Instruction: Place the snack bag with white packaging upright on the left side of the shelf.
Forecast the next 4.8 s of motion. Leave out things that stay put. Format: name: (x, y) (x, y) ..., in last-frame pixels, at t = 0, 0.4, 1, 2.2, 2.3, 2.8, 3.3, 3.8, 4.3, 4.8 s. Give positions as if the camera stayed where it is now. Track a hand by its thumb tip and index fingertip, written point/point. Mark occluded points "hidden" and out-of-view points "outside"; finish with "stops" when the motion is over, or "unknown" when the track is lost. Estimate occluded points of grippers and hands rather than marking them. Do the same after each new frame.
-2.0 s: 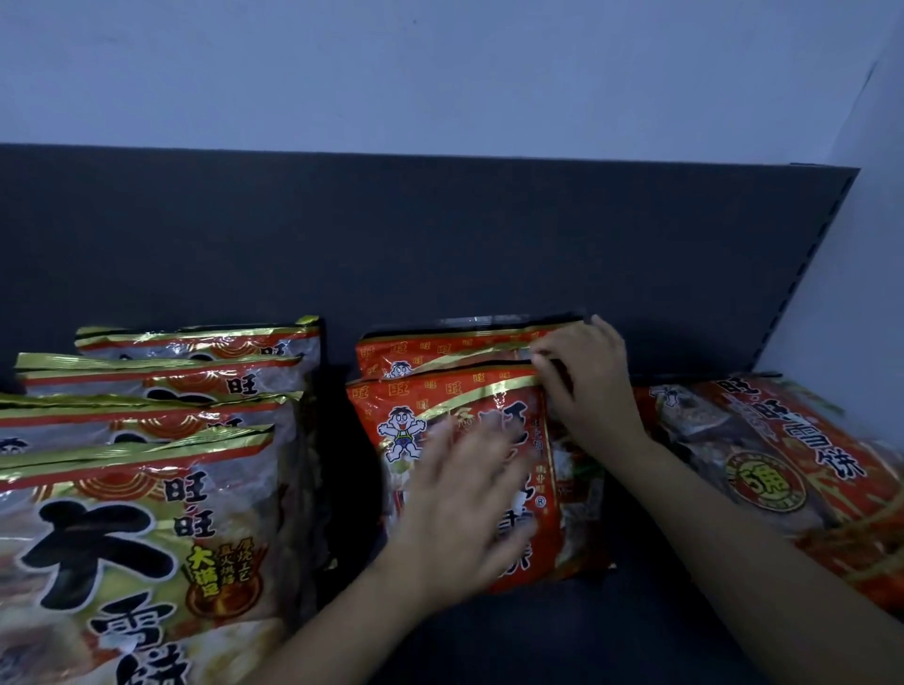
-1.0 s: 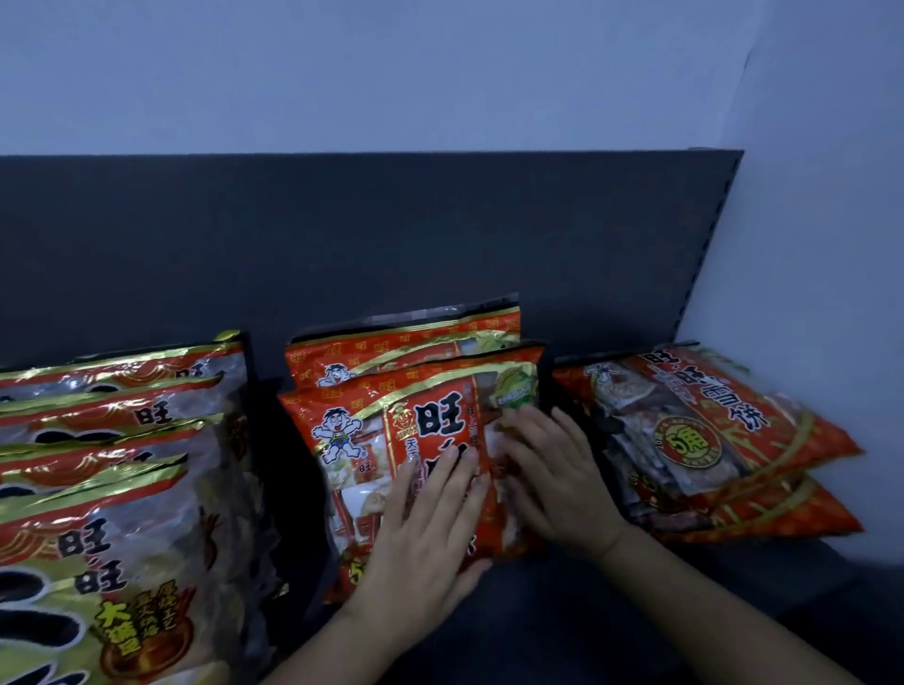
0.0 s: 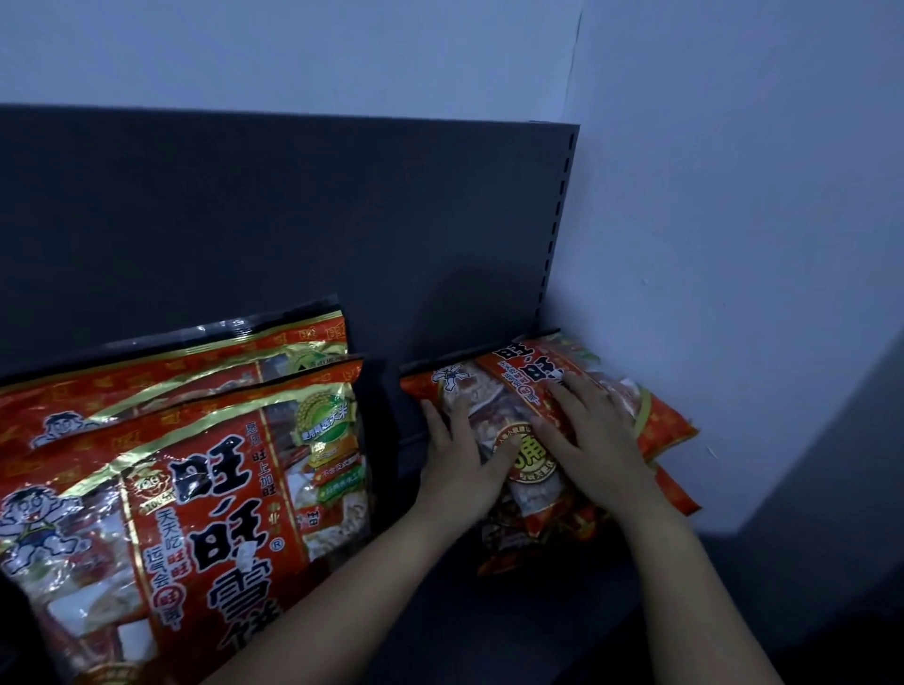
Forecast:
red Want Want rice cracker bag: (544, 421) (548, 420) (524, 400) (449, 424) (447, 422) (441, 351) (441, 346) (460, 378) (452, 377) (445, 349)
red Want Want rice cracker bag: (565, 525) (565, 525) (565, 525) (565, 525) (565, 525) (577, 482) (593, 517) (601, 513) (596, 512) (600, 532)
left hand: (521, 434)/(463, 387) (511, 421)/(473, 394) (444, 409)/(441, 346) (435, 311)/(424, 324) (410, 318)/(419, 322) (389, 227)/(400, 227) (403, 222)/(418, 218) (445, 282)/(452, 274) (484, 390)/(501, 344) (508, 437)/(493, 456)
right hand: (538, 416)/(544, 374) (554, 405)/(553, 381) (564, 392)/(612, 348) (522, 408)/(542, 354) (517, 410)/(546, 354) (485, 498)/(535, 422) (498, 525)/(527, 431) (422, 493)/(452, 392) (463, 475)/(490, 417) (515, 492)/(523, 491)

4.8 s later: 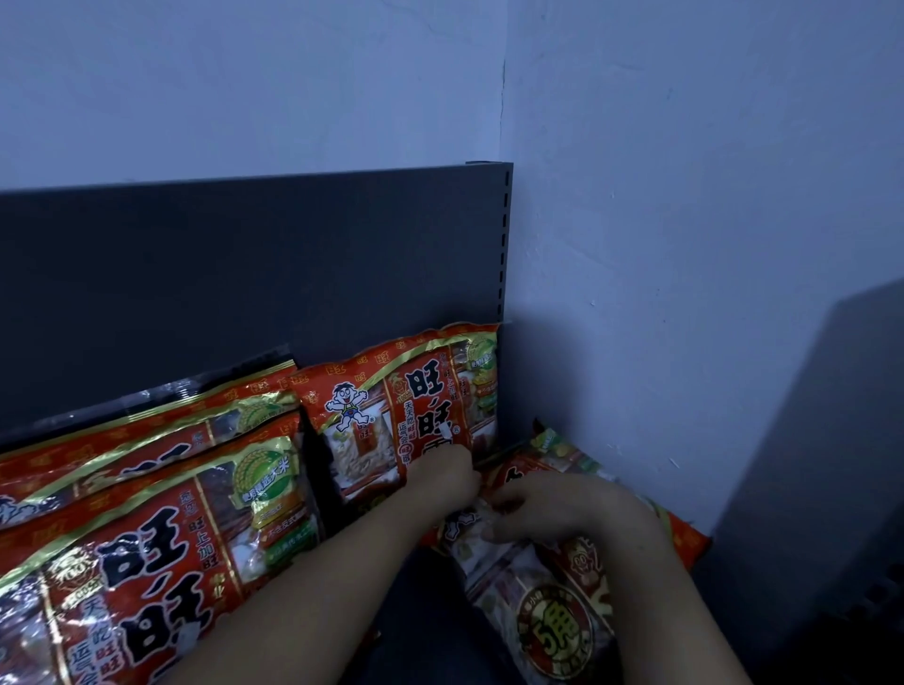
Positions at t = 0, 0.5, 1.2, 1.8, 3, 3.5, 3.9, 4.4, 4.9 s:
red Want Want rice cracker bag: (568, 558) (563, 551) (447, 477) (444, 474) (447, 471) (454, 450) stops
left hand: (475, 467)/(460, 489) (452, 453)/(453, 462) (416, 364)/(413, 356) (353, 378)/(348, 384) (392, 531)/(374, 448) (224, 680)/(205, 559) outside unknown
right hand: (479, 526)/(491, 523) (485, 495)/(496, 505) (480, 353)/(475, 354) (461, 349)/(458, 324) unknown

